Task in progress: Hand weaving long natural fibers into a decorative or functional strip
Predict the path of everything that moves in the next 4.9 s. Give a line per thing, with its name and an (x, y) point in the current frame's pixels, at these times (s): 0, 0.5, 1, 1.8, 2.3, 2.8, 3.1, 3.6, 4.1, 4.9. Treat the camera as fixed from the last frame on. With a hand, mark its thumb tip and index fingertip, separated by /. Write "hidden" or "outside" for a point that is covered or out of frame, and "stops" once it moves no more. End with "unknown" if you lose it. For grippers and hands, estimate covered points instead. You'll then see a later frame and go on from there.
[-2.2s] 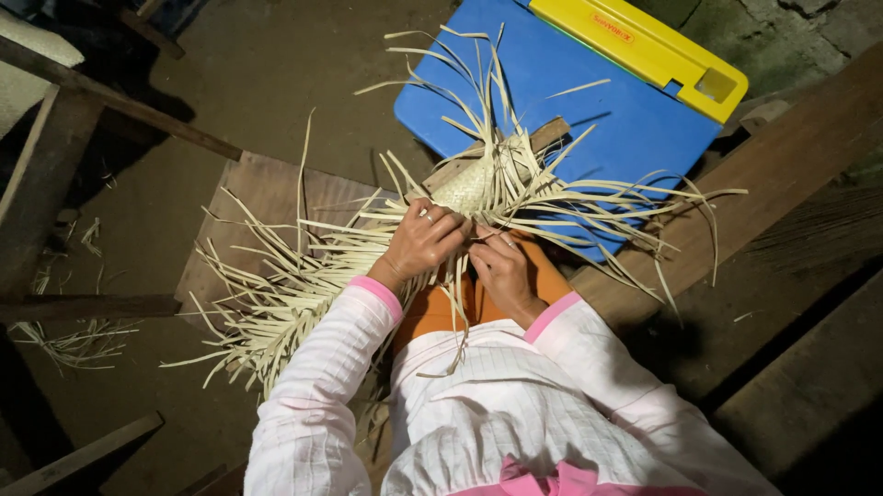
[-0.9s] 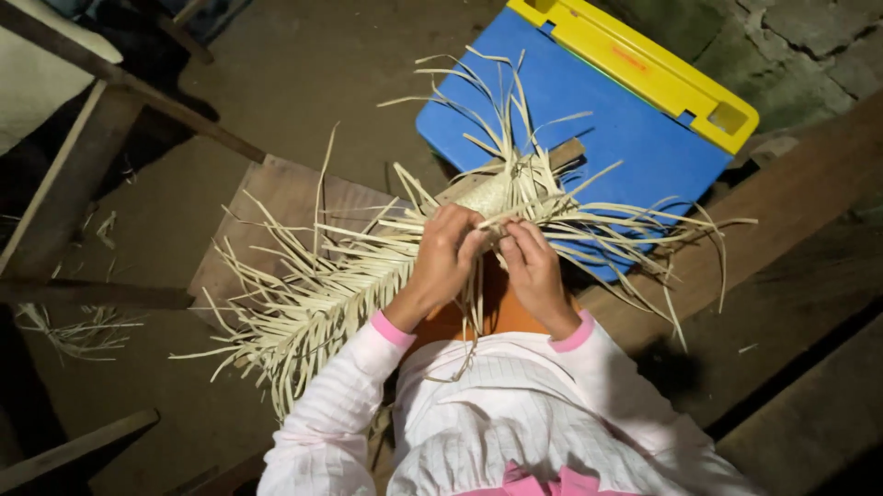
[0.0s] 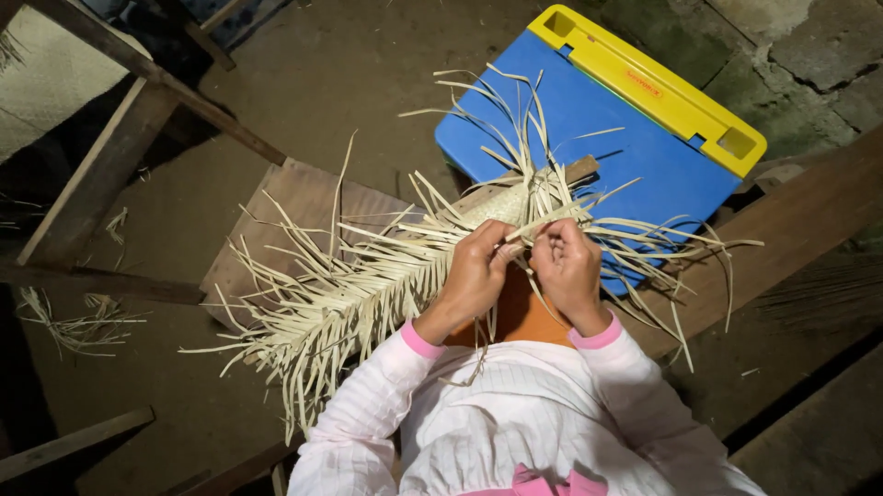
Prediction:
woven straw strip with loose fiber ends: (417, 270) (403, 277) (417, 260) (414, 259) (414, 261) (415, 256) (416, 254) (420, 252) (421, 253) (412, 254)
left hand: (521, 246)/(521, 243) (516, 245)/(514, 241) (514, 229)/(517, 229) (498, 220)/(500, 216) (498, 234)/(499, 232) (498, 237)/(503, 240) (497, 234)/(502, 237) (499, 232)/(504, 232) (500, 232)/(504, 234) (500, 240)/(499, 235)
right hand: (542, 237)/(539, 237) (530, 247)/(526, 238) (531, 234)/(527, 231) (529, 250)/(524, 249) (505, 255)/(493, 249) (502, 258)/(492, 252) (502, 258)/(492, 252) (503, 257)/(495, 251) (505, 259)/(494, 251) (511, 219)/(508, 222)

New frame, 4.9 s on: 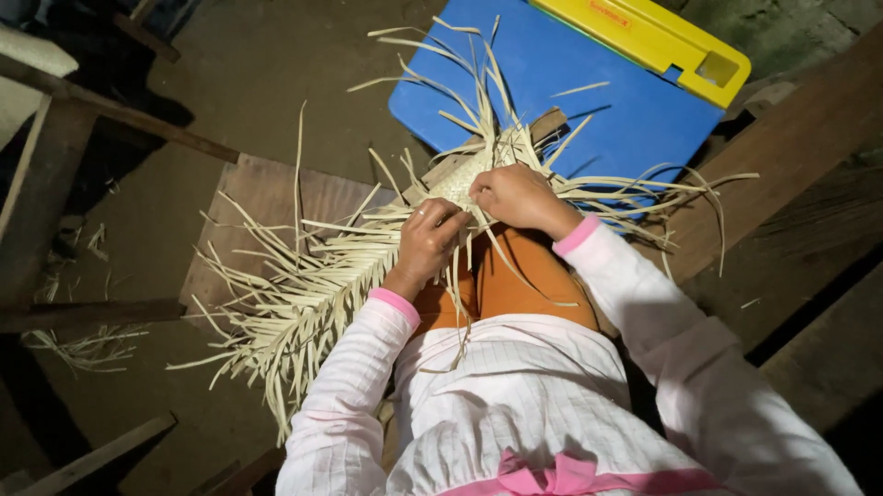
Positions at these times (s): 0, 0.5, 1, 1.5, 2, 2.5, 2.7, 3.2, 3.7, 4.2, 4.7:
left hand: (470, 223)/(470, 218) (472, 223)/(469, 219) (467, 215)/(469, 217) (463, 212)/(469, 216) (460, 206)/(469, 212) (478, 223)/(482, 216) (482, 223)/(482, 217) (484, 225)/(487, 217) (476, 210)/(476, 200) (472, 212)/(472, 217) (471, 204)/(470, 215)
right hand: (481, 197)/(480, 199) (475, 206)/(478, 209) (476, 205)/(479, 209) (475, 205)/(478, 210) (471, 205)/(480, 212) (486, 206)/(483, 213) (485, 200)/(481, 210) (484, 201)/(482, 211) (487, 196)/(483, 206) (490, 185)/(486, 189) (491, 233)/(486, 239)

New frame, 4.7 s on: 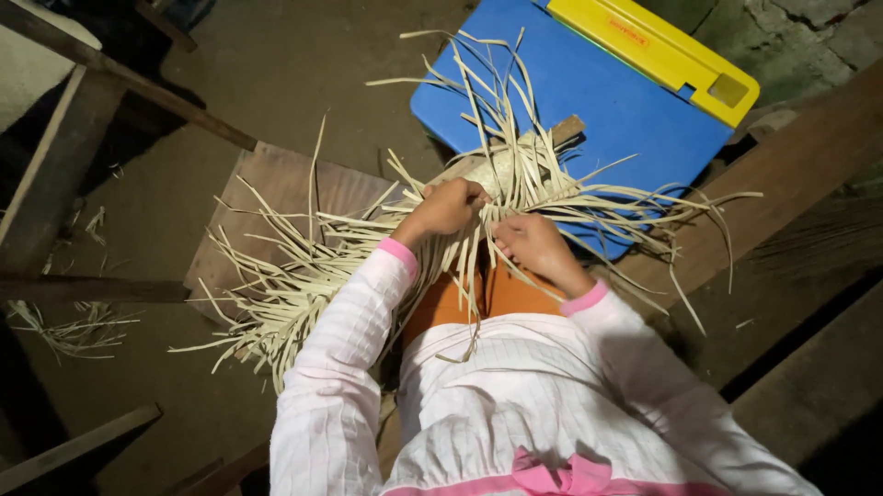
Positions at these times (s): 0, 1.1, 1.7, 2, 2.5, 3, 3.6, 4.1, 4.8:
left hand: (482, 200)/(479, 212) (495, 203)/(490, 209) (496, 201)/(486, 209) (496, 202)/(486, 211) (497, 203)/(498, 206) (499, 204)/(493, 205) (482, 168)/(480, 174) (495, 196)/(488, 200) (503, 199)/(492, 208)

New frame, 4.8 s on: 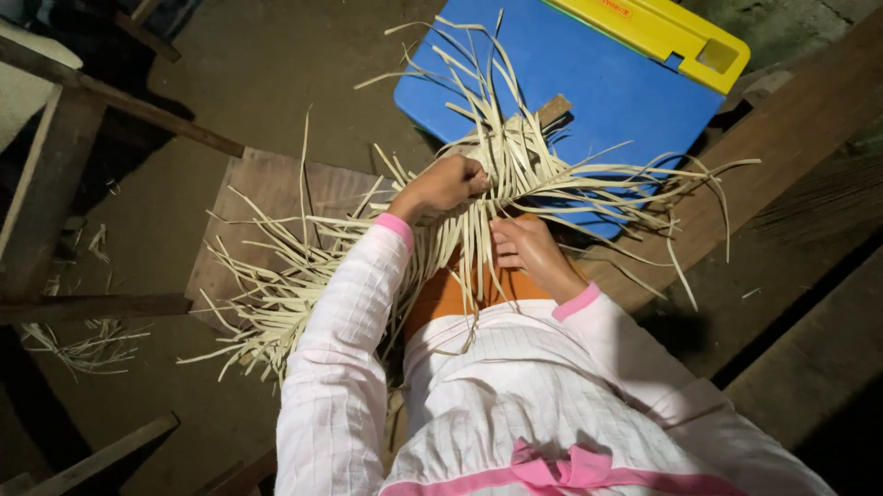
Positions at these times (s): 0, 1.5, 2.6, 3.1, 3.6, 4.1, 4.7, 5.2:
left hand: (491, 187)/(481, 197) (474, 196)/(473, 206) (467, 194)/(467, 206) (472, 193)/(470, 206) stops
right hand: (494, 221)/(487, 228) (509, 184)/(503, 183) (486, 185)/(488, 177) (485, 201)/(487, 195) (488, 189)/(495, 184) (488, 183)/(491, 179) (491, 178)/(491, 171) (494, 177)/(494, 171)

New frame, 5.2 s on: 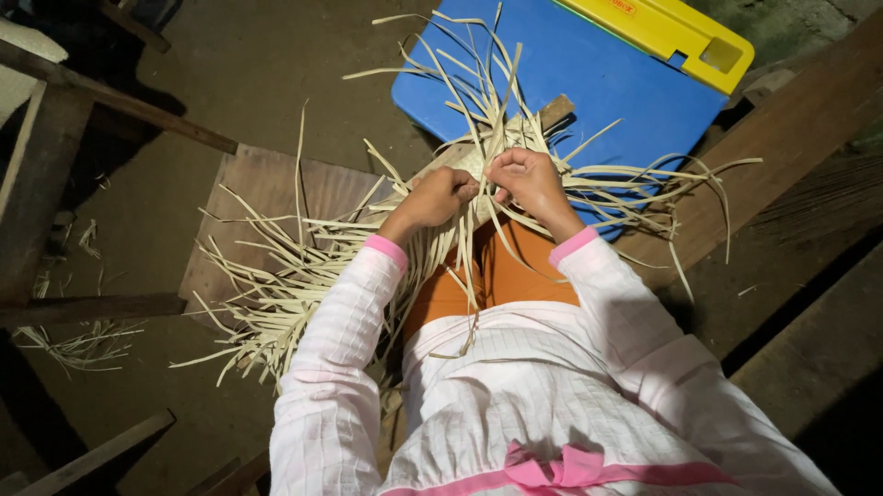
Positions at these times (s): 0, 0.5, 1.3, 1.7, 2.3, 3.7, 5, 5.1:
left hand: (473, 189)/(471, 201) (477, 193)/(474, 204) (494, 187)/(477, 202) (495, 182)/(486, 193) (519, 186)/(487, 188) (511, 195)/(496, 191) (503, 172)/(493, 134) (497, 166)/(471, 109)
right hand: (492, 176)/(491, 170) (509, 168)/(508, 158) (488, 236)/(487, 229) (520, 208)/(516, 199) (508, 211)/(512, 198) (520, 189)/(518, 186) (565, 146)/(553, 142) (556, 140)/(548, 124)

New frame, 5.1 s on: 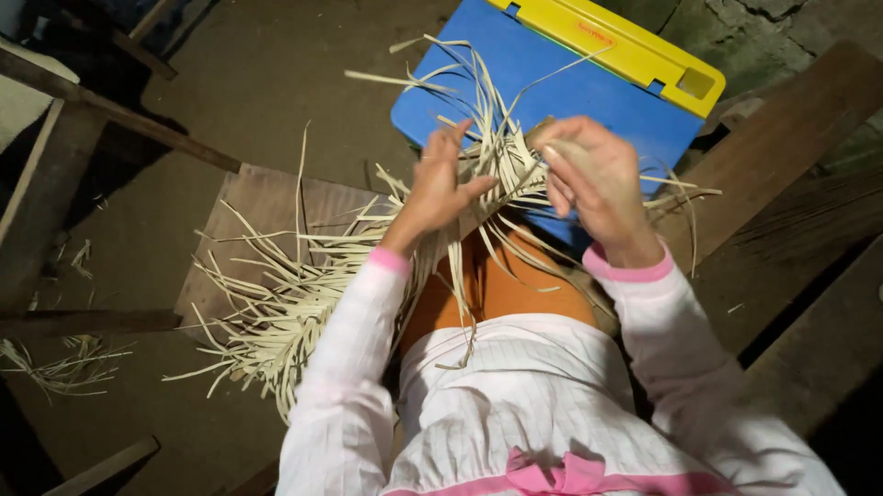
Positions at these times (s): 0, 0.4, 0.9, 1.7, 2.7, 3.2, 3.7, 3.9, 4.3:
left hand: (493, 177)/(469, 124) (391, 210)/(406, 200) (263, 200)/(272, 188) (484, 197)/(481, 195) (395, 297)/(392, 294) (393, 299)/(395, 307) (330, 214)/(326, 216) (332, 199)/(335, 202) (321, 216)/(333, 221)
right hand: (550, 149)/(542, 135) (486, 153)/(482, 150) (494, 199)/(489, 190) (498, 202)/(491, 197) (454, 231)/(461, 233) (478, 175)/(486, 186) (482, 195)/(477, 187) stops

